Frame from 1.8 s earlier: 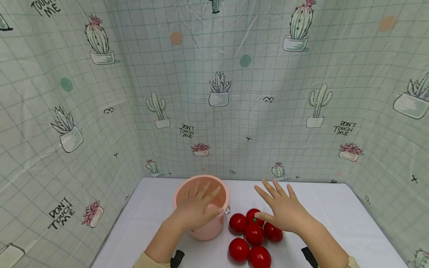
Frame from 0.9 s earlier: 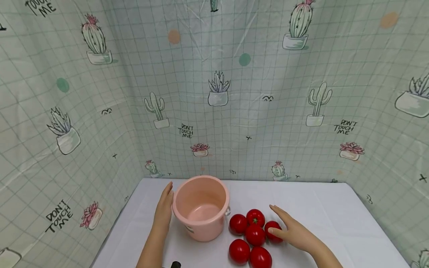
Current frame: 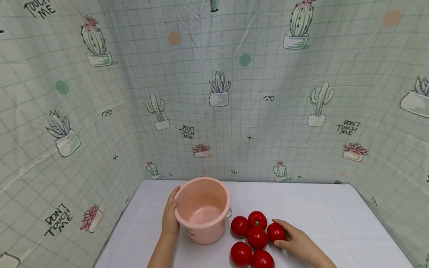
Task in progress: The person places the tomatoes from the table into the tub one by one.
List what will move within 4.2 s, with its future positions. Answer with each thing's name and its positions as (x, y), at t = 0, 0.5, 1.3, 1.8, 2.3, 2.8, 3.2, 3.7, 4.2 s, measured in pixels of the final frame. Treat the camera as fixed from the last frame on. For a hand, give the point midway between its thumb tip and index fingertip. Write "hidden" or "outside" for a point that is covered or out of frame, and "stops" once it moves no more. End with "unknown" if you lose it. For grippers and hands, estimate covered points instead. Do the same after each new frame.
red tomato: (276, 233) (272, 214) (244, 186) (219, 184) (203, 190) (201, 195) (196, 196) (199, 221) (199, 221)
right hand: (273, 228) (269, 210) (242, 182) (217, 181) (202, 188) (197, 194) (193, 195) stops

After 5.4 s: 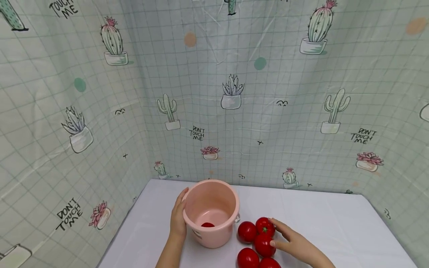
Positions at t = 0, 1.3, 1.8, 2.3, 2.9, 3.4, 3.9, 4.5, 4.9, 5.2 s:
red tomato with green stem: (265, 226) (265, 225) (265, 225) (263, 218) (261, 210) (258, 198) (252, 186) (234, 182) (222, 184) (214, 187)
right hand: (270, 227) (265, 222) (265, 221) (264, 213) (262, 205) (259, 194) (253, 182) (236, 177) (224, 180) (215, 181)

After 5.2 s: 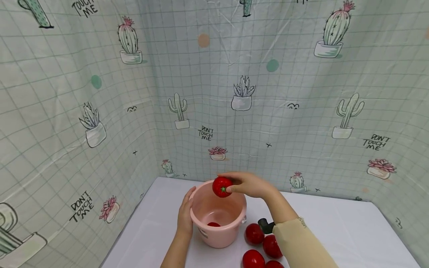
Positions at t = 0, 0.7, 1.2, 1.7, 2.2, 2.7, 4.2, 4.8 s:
red tomato with green stem: (223, 187) (213, 200) (211, 204) (216, 209) (228, 221) stops
right hand: (223, 181) (211, 195) (209, 200) (214, 203) (218, 199) (233, 191) (265, 227) (267, 235)

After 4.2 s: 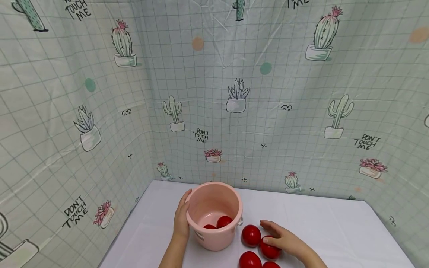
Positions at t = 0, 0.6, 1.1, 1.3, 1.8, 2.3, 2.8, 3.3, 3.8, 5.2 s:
red tomato: (270, 248) (271, 245) (271, 246) (272, 244) (272, 236) (269, 222) (266, 211) (261, 195) (251, 188) (213, 192)
right hand: (262, 227) (263, 235) (264, 236) (265, 235) (265, 229) (262, 216) (261, 204) (256, 190) (245, 183) (207, 189)

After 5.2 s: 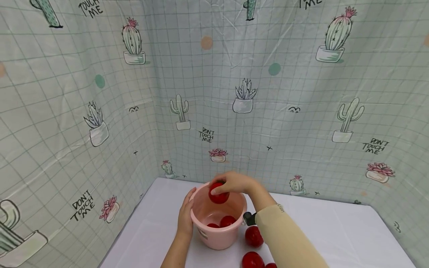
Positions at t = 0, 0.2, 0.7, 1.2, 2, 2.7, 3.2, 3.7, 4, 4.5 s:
red tomato: (219, 192) (215, 194) (211, 204) (211, 218) stops
right hand: (212, 189) (208, 191) (203, 203) (204, 205) (213, 198) (244, 195) (252, 213) (251, 225) (251, 229) (252, 231)

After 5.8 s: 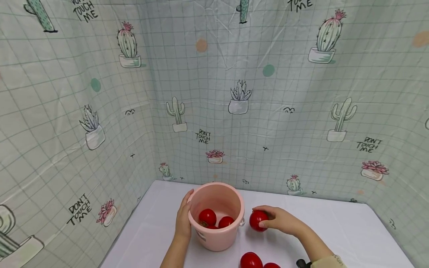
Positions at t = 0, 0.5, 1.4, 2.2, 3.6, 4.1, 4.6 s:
red tomato: (259, 220) (262, 209) (256, 192) (239, 195) (210, 200) (205, 204) (206, 219)
right hand: (256, 214) (259, 203) (254, 188) (236, 190) (206, 195) (201, 201) (200, 204)

